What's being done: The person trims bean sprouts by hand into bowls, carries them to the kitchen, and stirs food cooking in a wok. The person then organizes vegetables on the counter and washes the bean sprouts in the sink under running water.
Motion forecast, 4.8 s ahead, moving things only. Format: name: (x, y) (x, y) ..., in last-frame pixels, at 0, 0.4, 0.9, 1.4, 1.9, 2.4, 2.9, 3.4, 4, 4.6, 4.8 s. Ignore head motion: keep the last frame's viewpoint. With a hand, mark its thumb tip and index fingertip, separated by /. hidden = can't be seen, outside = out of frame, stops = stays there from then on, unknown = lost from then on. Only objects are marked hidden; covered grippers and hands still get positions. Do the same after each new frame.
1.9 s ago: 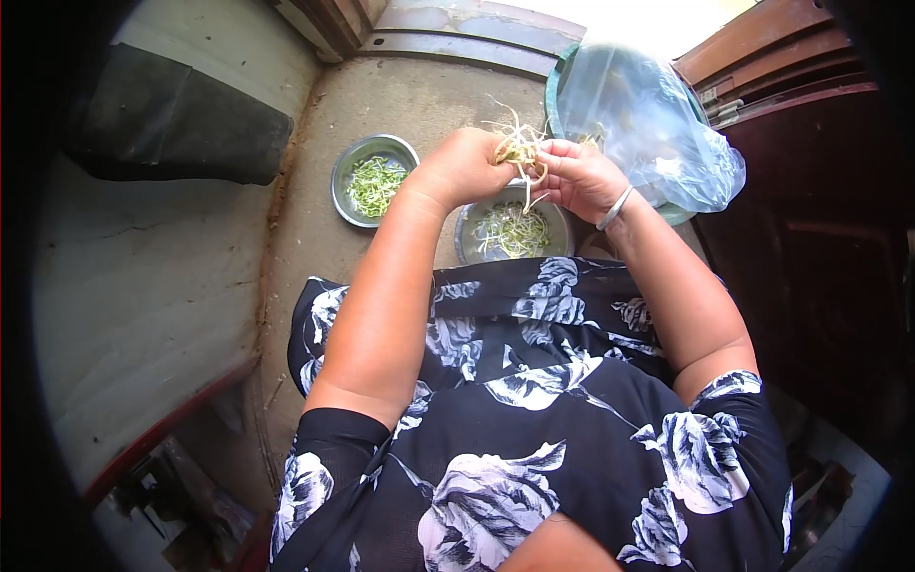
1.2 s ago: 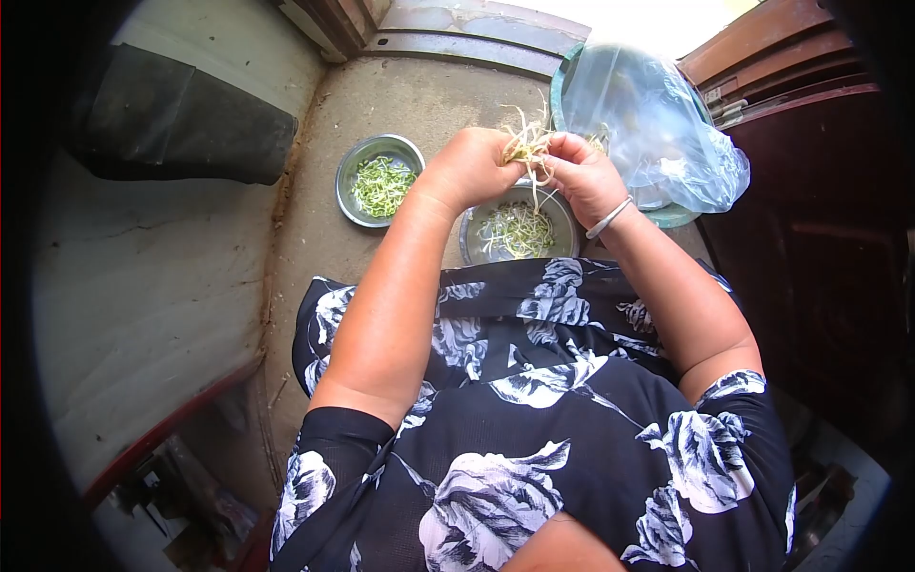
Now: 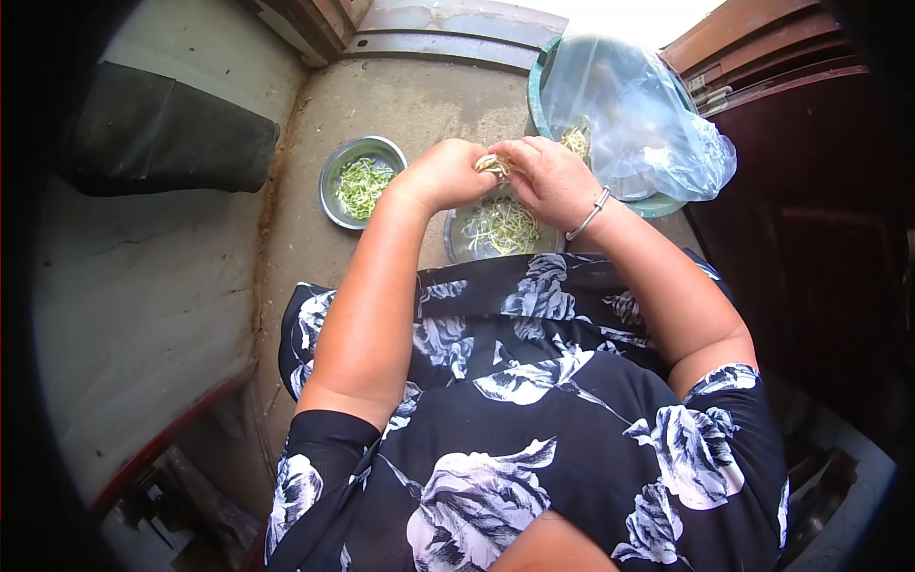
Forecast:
bunch of bean sprouts: (492, 164) (497, 172) (507, 151) (504, 160) (493, 168) (496, 169) (500, 170) (494, 183) (510, 175) (500, 175) (503, 173)
left hand: (488, 179)/(484, 179) (490, 184)/(488, 182) (491, 162)/(498, 152) (496, 173)/(496, 167) (490, 187)/(490, 178) (498, 193)/(498, 186) (488, 187)/(487, 182) (491, 196)/(485, 190) (503, 185)/(497, 186) (500, 193)/(495, 194) (501, 181)/(494, 183)
right hand: (512, 176)/(498, 152) (511, 177)/(504, 166) (537, 156)/(544, 159) (509, 160)/(508, 167) (507, 178)/(505, 168) (503, 184)/(499, 173) (530, 162)/(533, 155) (500, 193)/(495, 172) (506, 179)/(510, 192) (509, 191)/(518, 191) (508, 179)/(516, 174)

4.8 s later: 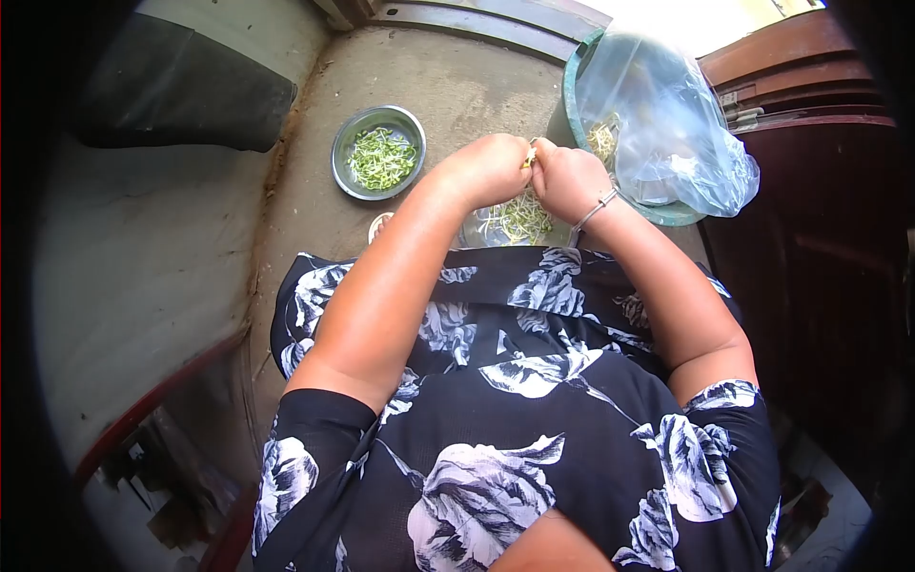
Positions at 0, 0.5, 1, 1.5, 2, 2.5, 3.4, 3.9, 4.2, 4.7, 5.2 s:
bunch of bean sprouts: (529, 157) (527, 132) (485, 123) (329, 106) hidden hidden hidden hidden hidden hidden hidden
large steel basin: (518, 223) (518, 223) (518, 223) (517, 218) (475, 182) (737, 84) (757, 53) (658, 50) (370, 87) (321, 59) (359, 49)
smaller steel bowl of green sprouts: (377, 153) (377, 153) (377, 153) (377, 153) (377, 153) (377, 153) (377, 153) (377, 153) (377, 153) (377, 153) (369, 176)
left hand: (526, 166)/(518, 167) (525, 142)/(513, 144) (485, 136)/(476, 135) (339, 107)/(313, 102) (325, 100)/(315, 98) (333, 119)/(333, 112) (371, 135)/(369, 128) (389, 113)/(384, 110) (323, 100)/(327, 109) (261, 100)/(258, 117) (305, 81)/(298, 100)
right hand: (534, 164)/(542, 160) (640, 105)/(650, 87) (529, 221)/(530, 220) (560, 230)/(568, 233) (544, 190)/(541, 191) (806, 122)/(827, 99) (821, 119)/(848, 111) (730, 114)/(738, 94) (524, 69)/(525, 55) (426, 166)/(437, 158) (406, 157)/(408, 152)

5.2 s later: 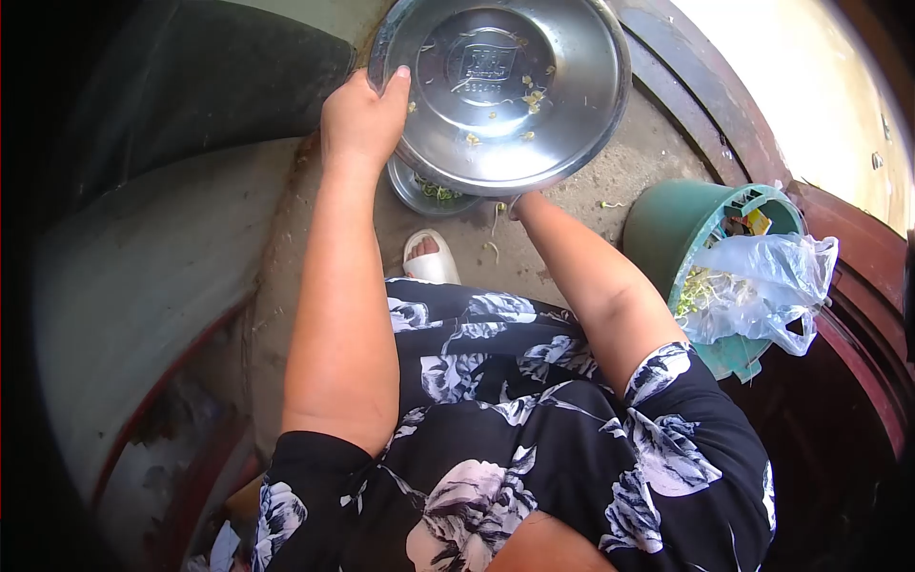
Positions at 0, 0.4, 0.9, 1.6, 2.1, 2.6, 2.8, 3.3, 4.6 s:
large steel basin: (497, 83) (460, 76) (219, 306) (434, 501) (600, 502) (588, 449) (578, 454) (502, 470) hidden
smaller steel bowl of green sprouts: (437, 182) (528, 186) (463, 330) outside hidden (817, 503) (751, 404) (873, 431) hidden
left hand: (406, 74)/(388, 85) (351, 115)/(347, 126) (165, 364)/(186, 363) (423, 558)/(428, 551) (615, 553)/(611, 535) (608, 500)/(603, 493) (601, 498)/(600, 491) (508, 527)/(502, 519) unknown
right hand: (480, 162)/(485, 152) (569, 214)/(578, 199) (629, 337)/(627, 280) (747, 350)/(692, 293) unknown

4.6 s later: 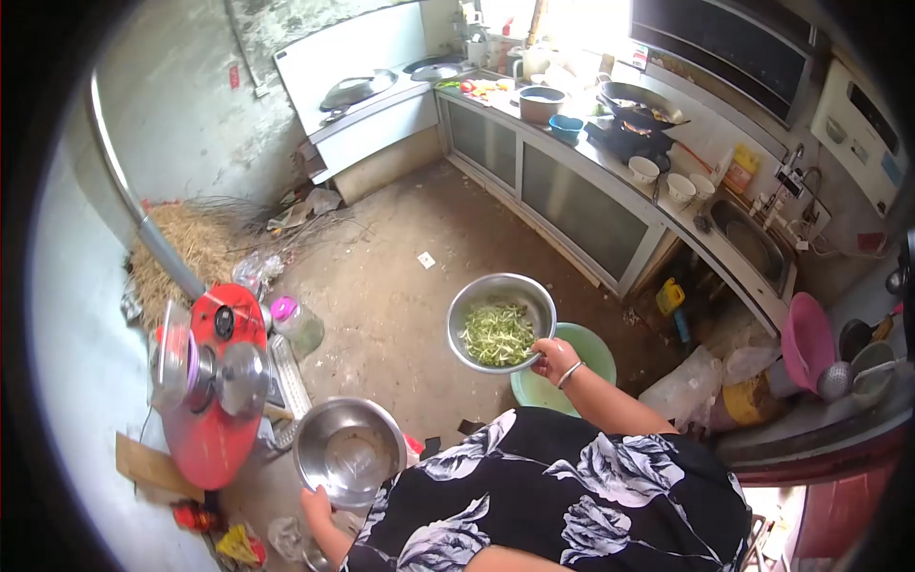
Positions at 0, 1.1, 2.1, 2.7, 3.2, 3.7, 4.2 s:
large steel basin: (350, 452) (364, 237) (415, 136) (443, 106) (455, 118) (455, 114) (462, 120)
smaller steel bowl of green sprouts: (500, 323) (469, 166) (480, 109) (488, 111) (490, 113) (494, 108) (502, 124)
left hand: (320, 483)/(316, 486) (336, 222)/(333, 226) (395, 124)/(391, 128) (429, 99)/(430, 104) (442, 109)/(443, 114) (453, 102)/(450, 107) (489, 115)/(491, 118)
right hand: (533, 345)/(534, 342) (482, 175)/(485, 175) (487, 113)/(489, 114) (486, 113)/(489, 116) (486, 114)/(490, 118) (489, 112)/(494, 115) (502, 110)/(509, 113)

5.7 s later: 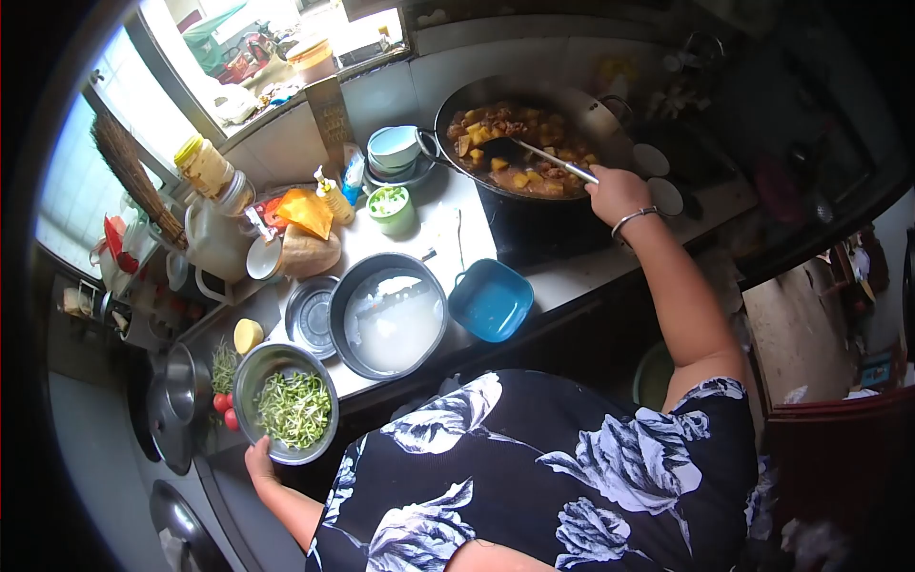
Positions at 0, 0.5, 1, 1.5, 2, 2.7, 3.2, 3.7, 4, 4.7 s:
long metal spatula: (550, 159) (567, 109) (558, 132) (576, 137) (587, 160) (545, 134) (566, 179) (544, 139) (554, 104) (530, 151)
left hand: (262, 437)/(265, 433) (269, 452)/(273, 449) (272, 438)/(275, 435) (273, 425)/(276, 422) (272, 419)/(275, 415) (274, 431)/(277, 427) (276, 426)/(279, 424) (275, 435)/(279, 433) stops
right hand: (590, 184)/(596, 180) (600, 135)/(609, 136) (582, 150)/(580, 150) (626, 161)/(630, 144) (628, 186)/(627, 173) (592, 156)/(584, 137) (615, 197)/(626, 191) (580, 163)/(591, 161) (580, 129)/(593, 132) (573, 171)/(581, 167)

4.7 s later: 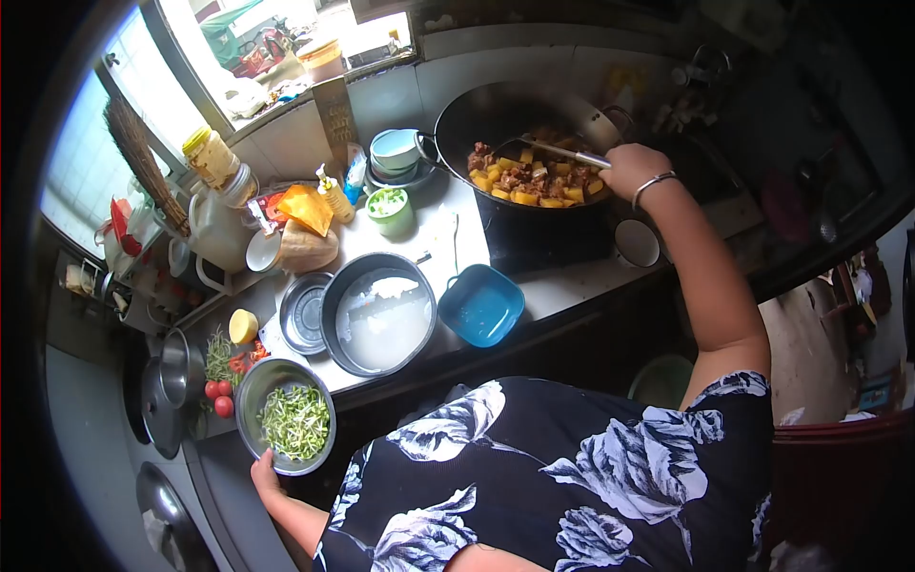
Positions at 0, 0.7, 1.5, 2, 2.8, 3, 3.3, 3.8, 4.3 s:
smaller steel bowl of green sprouts: (286, 416) (287, 401) (276, 404) (252, 439) (215, 430) (221, 400) (264, 347) (276, 322) (249, 333)
long metal spatula: (560, 152) (584, 169) (595, 191) (584, 201) stops
left hand: (266, 450)/(269, 449) (262, 432)/(268, 429) (262, 434)/(269, 435) (252, 463)/(259, 464) (215, 447)/(222, 446) (220, 406)/(228, 410) (262, 350)/(269, 354) (272, 337)/(275, 340) (207, 387)/(206, 383)
right hand: (609, 174)/(616, 170) (632, 198)/(640, 194) (609, 233)/(617, 200) (474, 281)/(461, 266) (304, 393)/(300, 381) (307, 388)/(302, 377) (331, 378)/(323, 366) (357, 367)/(347, 354) (248, 383)/(242, 371)

